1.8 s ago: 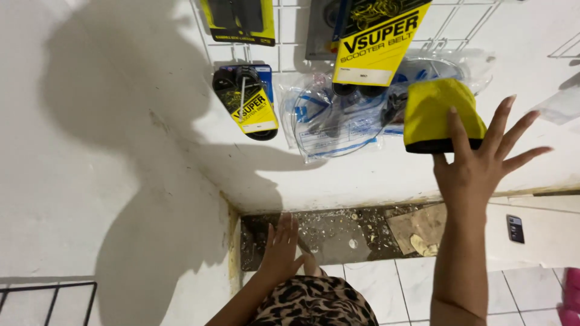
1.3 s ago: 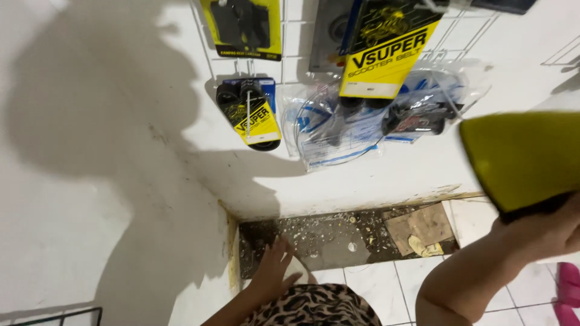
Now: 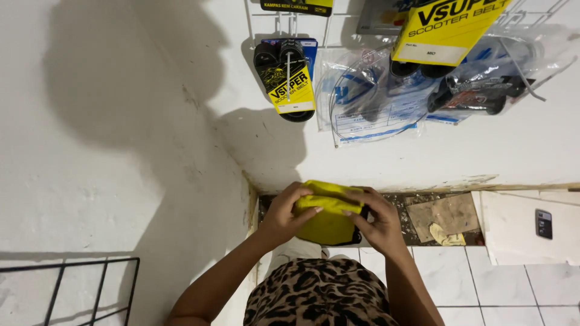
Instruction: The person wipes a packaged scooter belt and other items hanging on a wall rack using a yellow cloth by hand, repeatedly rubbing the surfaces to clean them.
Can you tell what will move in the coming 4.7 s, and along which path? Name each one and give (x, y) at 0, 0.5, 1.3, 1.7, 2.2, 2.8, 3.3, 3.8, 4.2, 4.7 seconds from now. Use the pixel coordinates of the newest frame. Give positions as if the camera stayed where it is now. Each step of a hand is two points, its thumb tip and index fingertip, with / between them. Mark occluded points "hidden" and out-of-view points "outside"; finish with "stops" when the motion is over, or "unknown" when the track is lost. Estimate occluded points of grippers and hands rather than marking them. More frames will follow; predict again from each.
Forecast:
yellow cloth with black trim: (328, 210) (328, 226) (328, 214) (323, 223) (326, 227) (385, 190) (415, 201) (419, 209) (410, 206) (381, 198)
scooter belt in yellow-black VSUPER sleeve: (286, 82) (286, 82) (286, 82) (286, 82) (286, 82) (286, 82) (288, 79) (284, 106) (286, 137) (281, 169)
left hand: (321, 208)/(315, 198) (314, 210)/(304, 210) (311, 212)/(317, 198) (303, 210)/(308, 206) (313, 219)/(315, 214) (336, 189)/(316, 167) (286, 110)/(276, 108) (298, 137)/(298, 127) (299, 162)/(296, 145) (282, 204)/(284, 193)
right hand: (348, 213)/(348, 195) (361, 202)/(356, 198) (343, 207)/(342, 201) (348, 224)/(341, 218) (346, 237)/(338, 231) (382, 191)/(375, 179) (413, 200)/(400, 192) (420, 208)/(414, 202) (410, 204)/(402, 200) (391, 198)/(381, 190)

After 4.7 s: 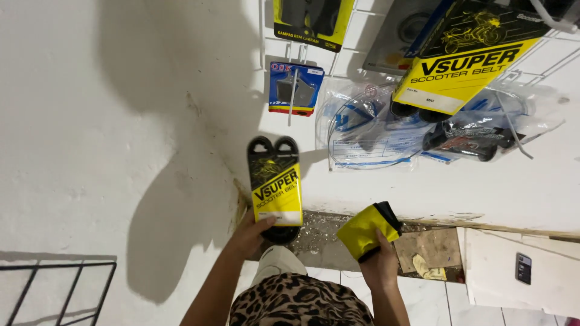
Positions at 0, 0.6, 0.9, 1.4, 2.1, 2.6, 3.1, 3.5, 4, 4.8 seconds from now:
yellow cloth with black trim: (370, 231) (306, 200) (300, 217) (308, 194) (290, 201) (306, 193) (273, 212) (275, 215) (278, 219) (258, 214)
scooter belt in yellow-black VSUPER sleeve: (275, 188) (291, 197) (293, 199) (289, 208) (298, 217) (287, 215) (285, 195) (284, 192) (264, 194) (259, 189)
left hand: (272, 222)/(275, 211) (287, 240)/(289, 228) (278, 245)/(284, 214) (280, 246)/(290, 222) (277, 253)/(279, 253) (279, 250)/(288, 245) (275, 241)/(283, 219) (266, 230)/(278, 218) (269, 244)/(277, 219) (267, 245)/(273, 214)
right hand: (380, 232)/(372, 222) (298, 228)/(294, 197) (292, 238)/(288, 210) (293, 207)/(283, 188) (278, 213)/(268, 198) (286, 208)/(283, 185) (270, 213)/(258, 203) (263, 223)/(261, 210) (278, 229)/(262, 218) (262, 226)/(240, 212)

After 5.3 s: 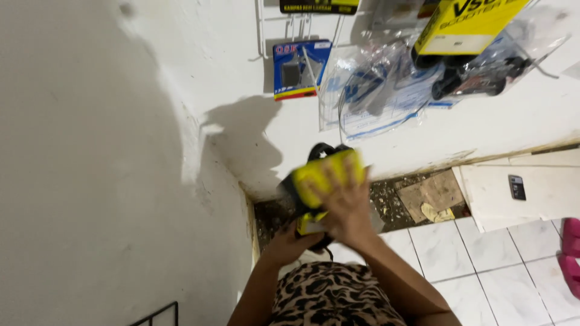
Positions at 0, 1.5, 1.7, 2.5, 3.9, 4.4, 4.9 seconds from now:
yellow cloth with black trim: (326, 179) (324, 212) (346, 180) (314, 215) (310, 183) (328, 187) (330, 192)
scooter belt in yellow-black VSUPER sleeve: (321, 197) (316, 186) (323, 198) (309, 186) (299, 180) (315, 194) (316, 196)
left hand: (319, 235)/(321, 215) (312, 239)/(311, 214) (326, 259)/(324, 213) (264, 209)/(298, 202) (284, 200)/(301, 197) (291, 208)/(301, 199) (286, 208)/(309, 202)
right hand: (323, 196)/(302, 181) (322, 228)/(311, 204) (339, 209)/(331, 176) (314, 230)/(295, 218) (305, 205)/(294, 181) (323, 210)/(305, 190) (326, 216)/(308, 194)

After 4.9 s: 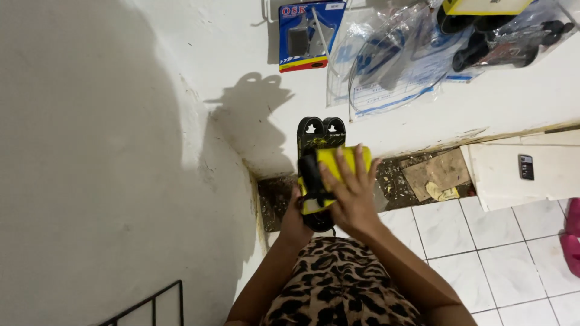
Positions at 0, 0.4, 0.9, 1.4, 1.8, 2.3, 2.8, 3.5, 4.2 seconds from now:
yellow cloth with black trim: (337, 169) (337, 181) (327, 182) (314, 194) (329, 171) (321, 181) (318, 188) (315, 189) (336, 181)
scooter belt in yellow-black VSUPER sleeve: (320, 174) (315, 170) (310, 168) (313, 171) (316, 176) (310, 163) (315, 166) (314, 171) (324, 173)
left hand: (289, 186)/(313, 180) (287, 184)/(313, 178) (283, 180)/(309, 176) (282, 184)/(316, 178) (311, 199)/(309, 177) (280, 187)/(304, 179) (297, 181)/(313, 168) (289, 185)/(311, 179) (292, 186)/(320, 182)
right hand: (331, 194)/(314, 171) (332, 199)/(314, 184) (326, 204)/(309, 189) (315, 214)/(297, 208) (322, 195)/(310, 182) (318, 199)/(301, 192) (314, 211)/(300, 198) (305, 204)/(304, 173) (324, 190)/(323, 171)

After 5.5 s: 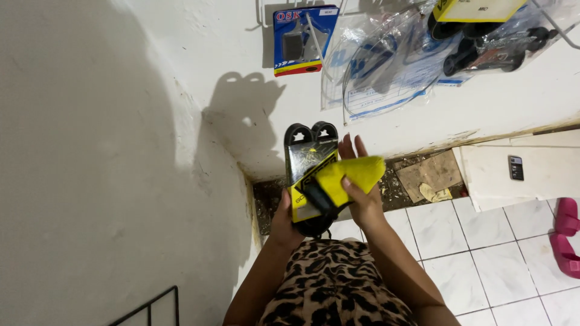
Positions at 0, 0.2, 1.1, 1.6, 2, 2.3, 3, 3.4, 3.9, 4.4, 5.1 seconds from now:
scooter belt in yellow-black VSUPER sleeve: (313, 177) (327, 185) (325, 185) (324, 184) (323, 183) (322, 183) (323, 184) (325, 183) (325, 183) (326, 183) (321, 181)
left hand: (282, 192)/(306, 185) (298, 195)/(321, 193) (295, 197)/(316, 190) (295, 187)/(322, 189) (294, 193)/(318, 190) (294, 194)/(317, 192) (293, 189)/(318, 188) (294, 188)/(321, 187) (295, 189)/(322, 186) (297, 188)/(321, 187) (293, 190)/(316, 186)
right hand: (341, 177)/(361, 136) (335, 170)/(375, 135) (345, 179)/(350, 156) (342, 176)/(381, 140) (339, 181)/(376, 137) (345, 173)/(416, 170) (353, 175)/(331, 172) (349, 184)/(325, 189) (361, 177)/(347, 173) (329, 191)/(360, 158) (331, 197)/(342, 173)

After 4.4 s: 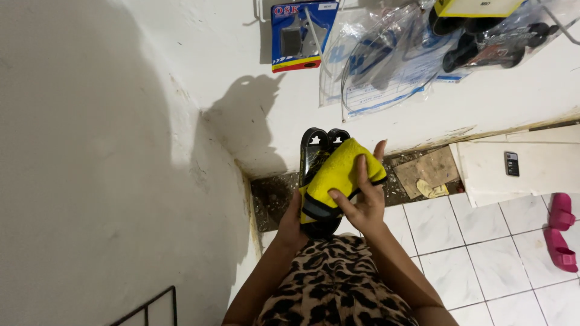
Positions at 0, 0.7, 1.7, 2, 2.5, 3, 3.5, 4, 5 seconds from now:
yellow cloth with black trim: (341, 176) (337, 186) (347, 173) (352, 168) (351, 169) (349, 168) (342, 183) (353, 171) (334, 180)
left hand: (294, 187)/(318, 186) (290, 189)/(312, 185) (293, 183)/(317, 184) (292, 183)/(314, 183) (291, 185)/(314, 185) (299, 193)/(317, 189) (299, 190)/(318, 191) (301, 191)/(319, 193) (313, 204)/(312, 184)
right hand: (326, 189)/(357, 157) (328, 196)/(339, 171) (361, 186)/(360, 188) (360, 182)/(356, 176) (343, 187)/(342, 165) (336, 177)/(352, 146) (334, 197)/(335, 174) (344, 181)/(346, 153) (334, 190)/(323, 170)

